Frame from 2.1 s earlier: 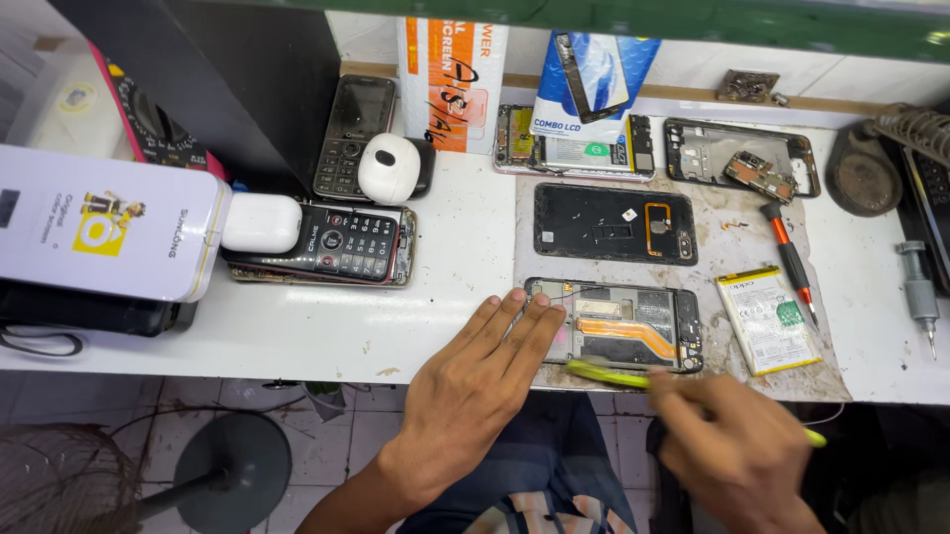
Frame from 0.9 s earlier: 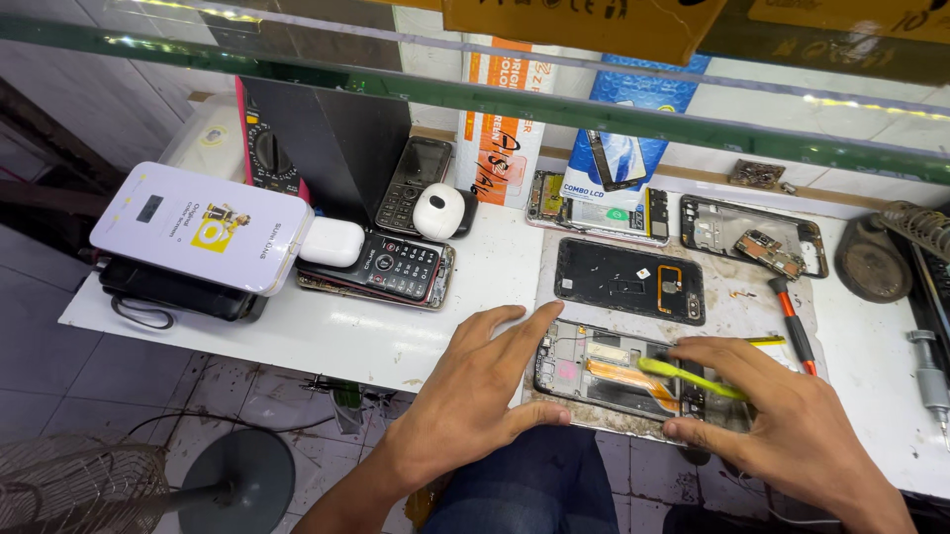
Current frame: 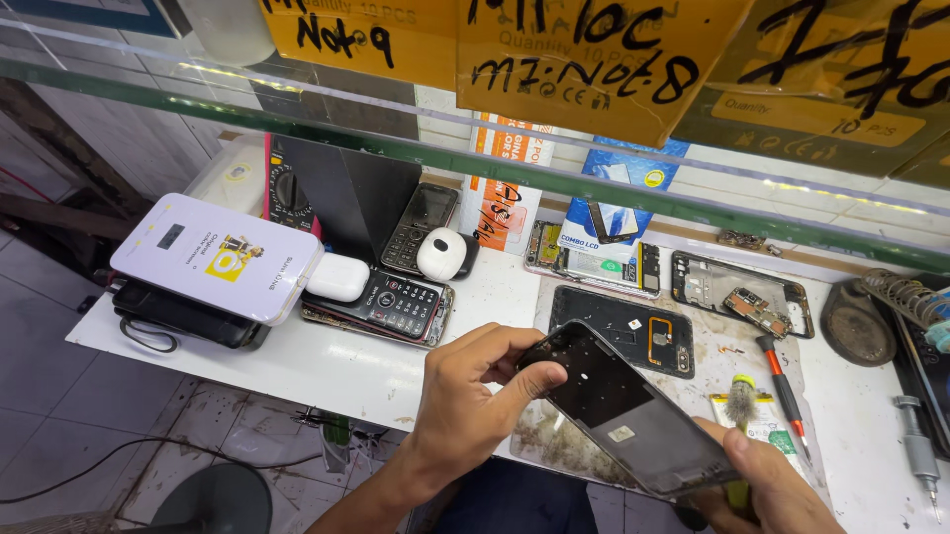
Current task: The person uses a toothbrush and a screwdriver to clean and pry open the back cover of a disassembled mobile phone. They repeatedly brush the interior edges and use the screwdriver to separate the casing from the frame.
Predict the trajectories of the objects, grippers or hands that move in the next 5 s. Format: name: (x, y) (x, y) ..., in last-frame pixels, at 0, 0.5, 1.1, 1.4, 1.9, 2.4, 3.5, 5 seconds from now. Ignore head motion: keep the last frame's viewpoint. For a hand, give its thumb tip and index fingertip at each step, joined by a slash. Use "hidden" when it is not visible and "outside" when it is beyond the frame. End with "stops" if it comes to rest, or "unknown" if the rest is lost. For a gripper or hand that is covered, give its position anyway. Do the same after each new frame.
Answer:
stripped phone frame: (626, 411) (596, 429) (551, 485) (557, 483) (560, 496) (562, 498) (563, 507) (567, 527)
lime-green toothbrush: (738, 467) (702, 494) (674, 481) (628, 435) (629, 440) (634, 435) (629, 432) (723, 515)
left hand: (560, 373)/(549, 344) (532, 390)/(530, 337) (546, 428)/(544, 384) (558, 429)/(547, 367) (553, 438)/(535, 393) (559, 439)/(539, 389) (559, 445)/(536, 397) (606, 493)/(616, 459)
right hand: (722, 428)/(670, 436) (669, 482)/(665, 435) (663, 488)/(666, 470) (625, 441)/(632, 437) (628, 446)/(639, 440) (631, 445)/(637, 434) (618, 441)/(625, 432) (705, 515)/(695, 471)

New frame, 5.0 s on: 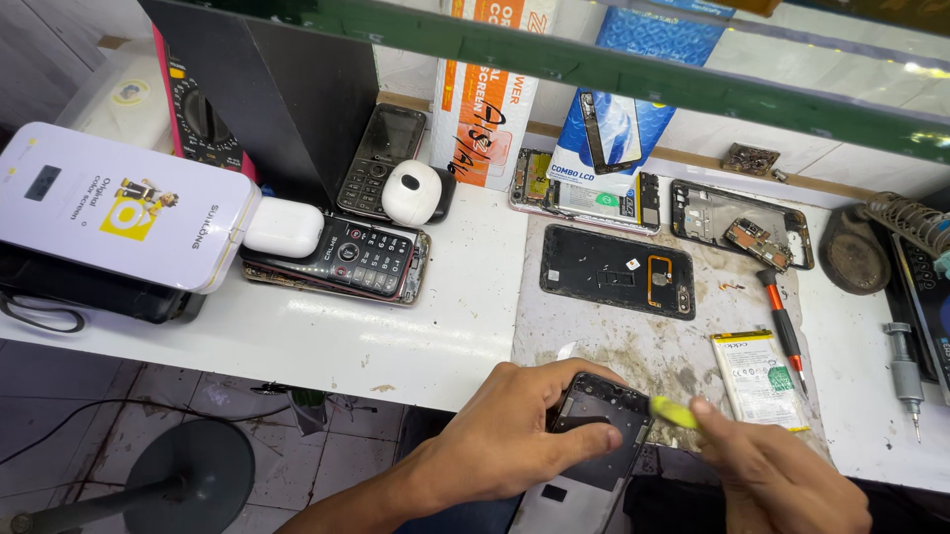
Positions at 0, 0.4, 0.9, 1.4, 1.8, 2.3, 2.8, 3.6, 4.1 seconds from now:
stripped phone frame: (579, 475) (563, 475) (559, 488) (555, 491) (563, 487) (561, 485) (555, 488) stops
lime-green toothbrush: (727, 441) (703, 439) (701, 441) (700, 448) (708, 457) (730, 482) (733, 485) (897, 516) (885, 392)
left hand: (618, 439)/(624, 400) (611, 447)/(621, 411) (604, 455)/(611, 422) (601, 464)/(606, 431) (607, 460)/(622, 421) (610, 459)/(625, 422) (605, 460)/(614, 429) (589, 468)/(601, 440) (594, 464)/(606, 431)
right hand: (708, 441)/(700, 401) (701, 453)/(654, 414) (685, 471)/(650, 422) (680, 458)/(654, 423) (690, 466)/(659, 426) (685, 461)/(657, 430) (675, 459)/(662, 430) (870, 492)/(865, 457) (867, 409)/(858, 381)

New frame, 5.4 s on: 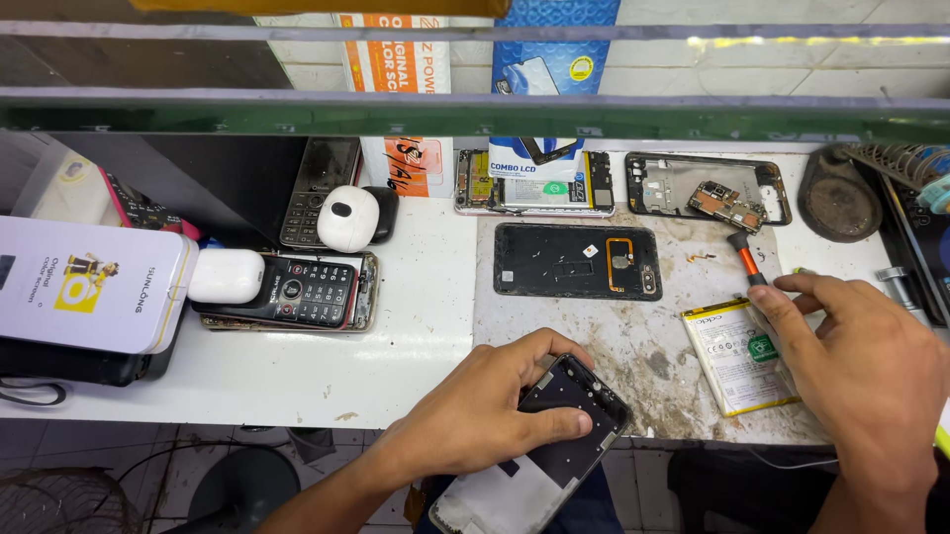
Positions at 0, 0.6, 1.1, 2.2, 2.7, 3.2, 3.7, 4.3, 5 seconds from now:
orange and black screwdriver: (762, 294) (778, 424) (680, 485) (632, 472) (645, 461) (641, 461) (643, 459) (632, 453) (728, 466)
left hand: (582, 424)/(585, 367) (578, 437)/(589, 394) (575, 436)/(584, 401) (578, 431)/(587, 397) (580, 432)/(589, 395) (582, 430)/(591, 399) stops
right hand: (764, 306)/(792, 294) (733, 436)/(753, 424) (688, 509)/(665, 472) (649, 474)/(627, 439) (632, 481)/(651, 458) (640, 458)/(649, 437) (631, 476)/(648, 445) (609, 408)/(619, 399) (816, 465)/(708, 446)

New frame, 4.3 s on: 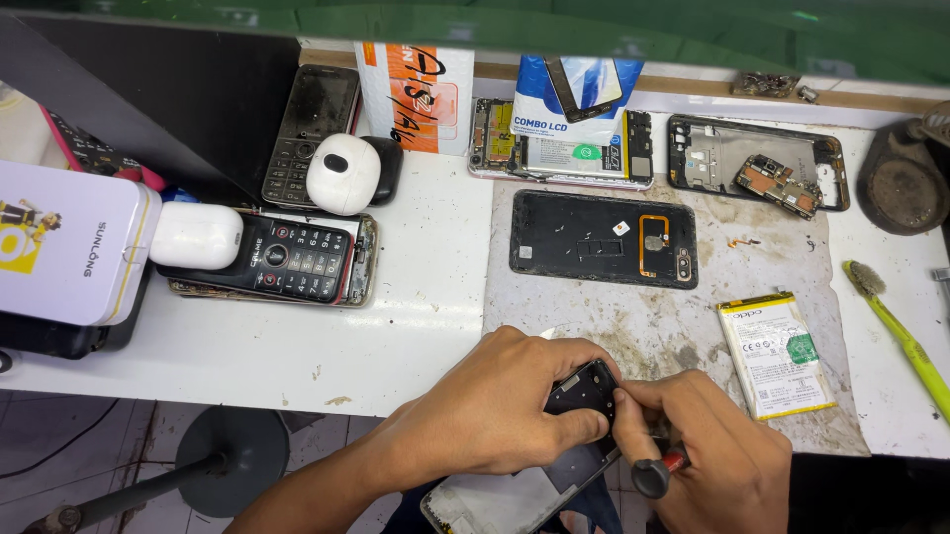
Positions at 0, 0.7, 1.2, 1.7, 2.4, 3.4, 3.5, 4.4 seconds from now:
orange and black screwdriver: (661, 466) (774, 485) (715, 489) (702, 486) (705, 491) (713, 490) (712, 492) (687, 493)
right hand: (623, 400)/(635, 391) (847, 479)/(722, 442) (674, 448)/(684, 434) (653, 454)/(661, 431) (653, 455)/(664, 436) (662, 453)/(672, 443) (664, 452)/(673, 444) (644, 457)/(666, 443)

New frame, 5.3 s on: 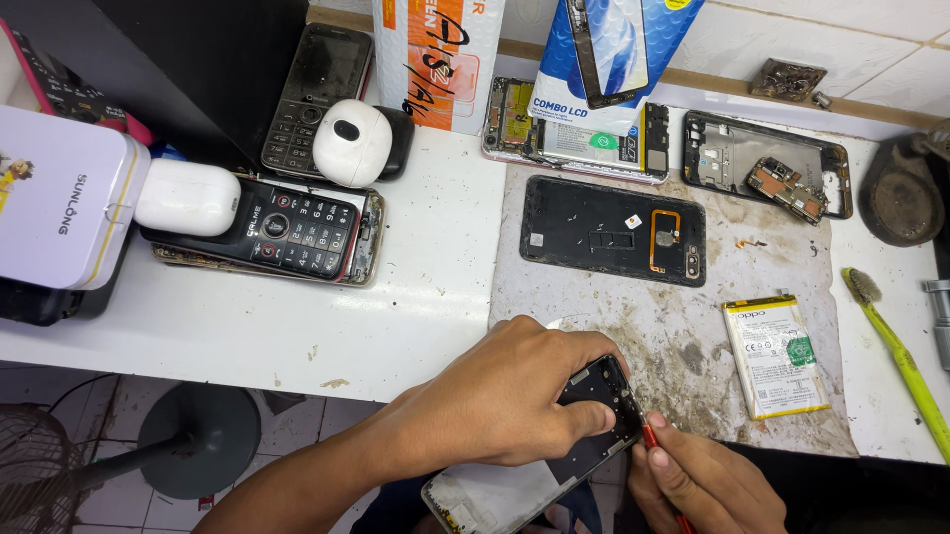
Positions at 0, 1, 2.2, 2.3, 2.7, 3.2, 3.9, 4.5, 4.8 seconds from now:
orange and black screwdriver: (669, 487) (665, 472) (672, 461) (678, 454) (692, 462) (712, 481) (700, 492) stops
left hand: (608, 427)/(608, 393) (608, 421)/(610, 377) (610, 423)/(607, 385) (612, 424)/(609, 387) (611, 418)/(614, 381) (608, 422)/(616, 379) (608, 424)/(617, 373) (609, 424)/(612, 385) (609, 423)/(612, 382)
right hand: (628, 451)/(647, 442) (635, 441)/(642, 426) (628, 417)/(638, 400) (632, 427)/(640, 401) (631, 419)/(639, 406) (692, 441)/(712, 418) (676, 449)/(689, 440) (682, 438)/(696, 443) (677, 442)/(692, 434)

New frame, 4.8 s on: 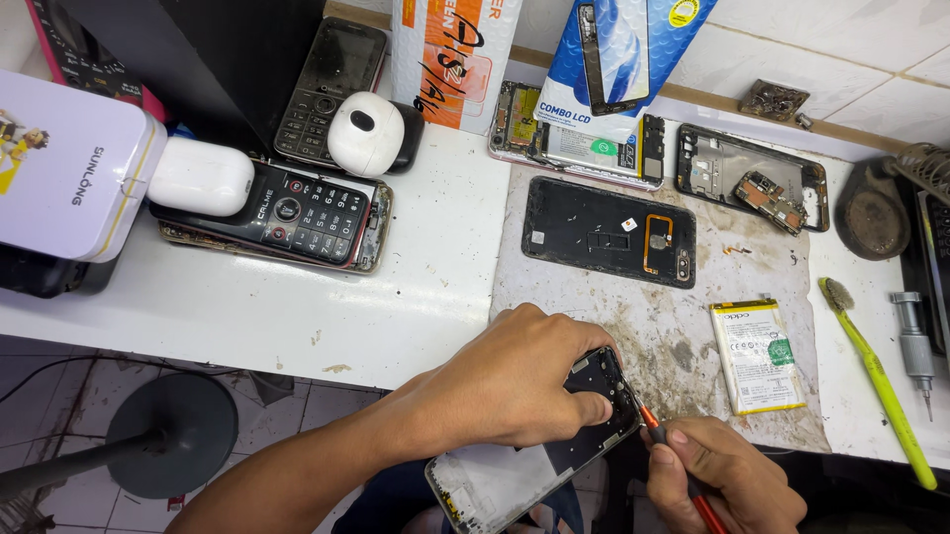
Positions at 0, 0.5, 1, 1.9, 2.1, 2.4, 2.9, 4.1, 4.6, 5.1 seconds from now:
stripped phone frame: (534, 444) (538, 447) (536, 448) (528, 439) (528, 450) (522, 384) (518, 373) (511, 367) (517, 359) (516, 342)
orange and black screwdriver: (687, 485) (676, 481) (676, 490) (752, 448) (699, 418) (732, 427) (745, 438) (690, 475) (713, 458) (747, 464)
left hand: (600, 417)/(603, 379) (602, 417)/(598, 387) (602, 418)/(595, 388) (612, 434)/(625, 368) (601, 468)/(625, 344) (564, 355)/(587, 342) (542, 420)/(619, 365) (563, 451)/(586, 404) (569, 439)/(595, 388) (564, 445)/(597, 404)
right hand: (661, 439)/(675, 431) (643, 428)/(663, 431) (641, 428)/(662, 432) (694, 418)/(708, 399) (635, 393)/(663, 373) (695, 395)/(692, 369) (763, 419)/(731, 398) (657, 438)/(670, 430) (654, 410)/(669, 403) (689, 418)/(700, 398)

